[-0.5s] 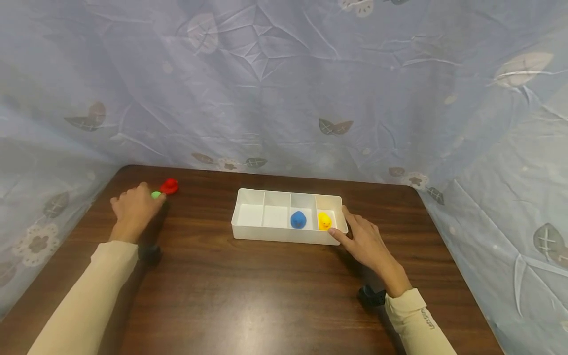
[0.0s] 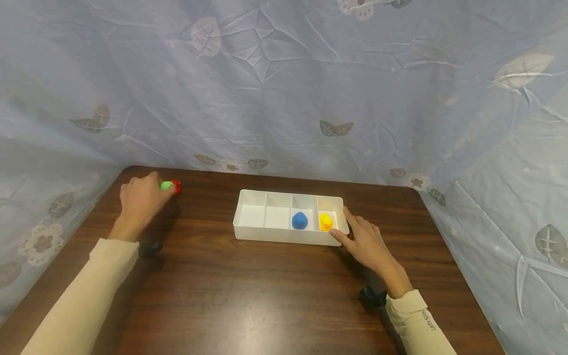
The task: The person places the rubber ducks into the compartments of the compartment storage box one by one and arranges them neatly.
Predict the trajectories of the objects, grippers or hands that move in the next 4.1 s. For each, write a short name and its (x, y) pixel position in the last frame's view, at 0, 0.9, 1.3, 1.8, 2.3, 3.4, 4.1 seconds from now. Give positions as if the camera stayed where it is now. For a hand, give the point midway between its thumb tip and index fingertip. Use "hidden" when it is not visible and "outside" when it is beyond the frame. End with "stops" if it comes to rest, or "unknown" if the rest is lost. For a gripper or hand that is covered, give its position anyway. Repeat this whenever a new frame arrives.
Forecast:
green rubber duck: (165, 185) (212, 181) (233, 186) (256, 193) (274, 201) (276, 216) (277, 218)
left hand: (165, 189) (212, 184) (234, 188) (257, 195) (275, 204) (281, 211) (274, 215)

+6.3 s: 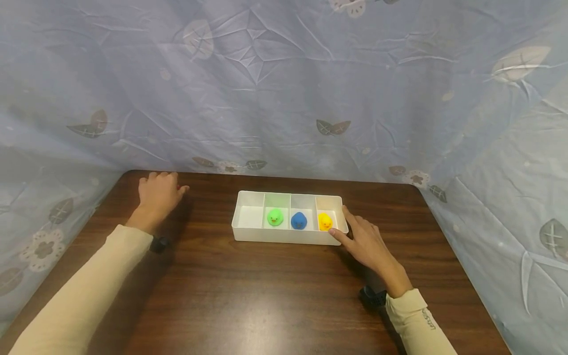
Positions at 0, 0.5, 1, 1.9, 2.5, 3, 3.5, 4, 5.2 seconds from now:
red rubber duck: (171, 190) (173, 190) (174, 187) (174, 179) (193, 173) (213, 175) (230, 183) (242, 197) (251, 211)
left hand: (182, 188) (171, 190) (174, 188) (175, 183) (197, 177) (217, 177) (233, 184) (246, 198) (253, 212)

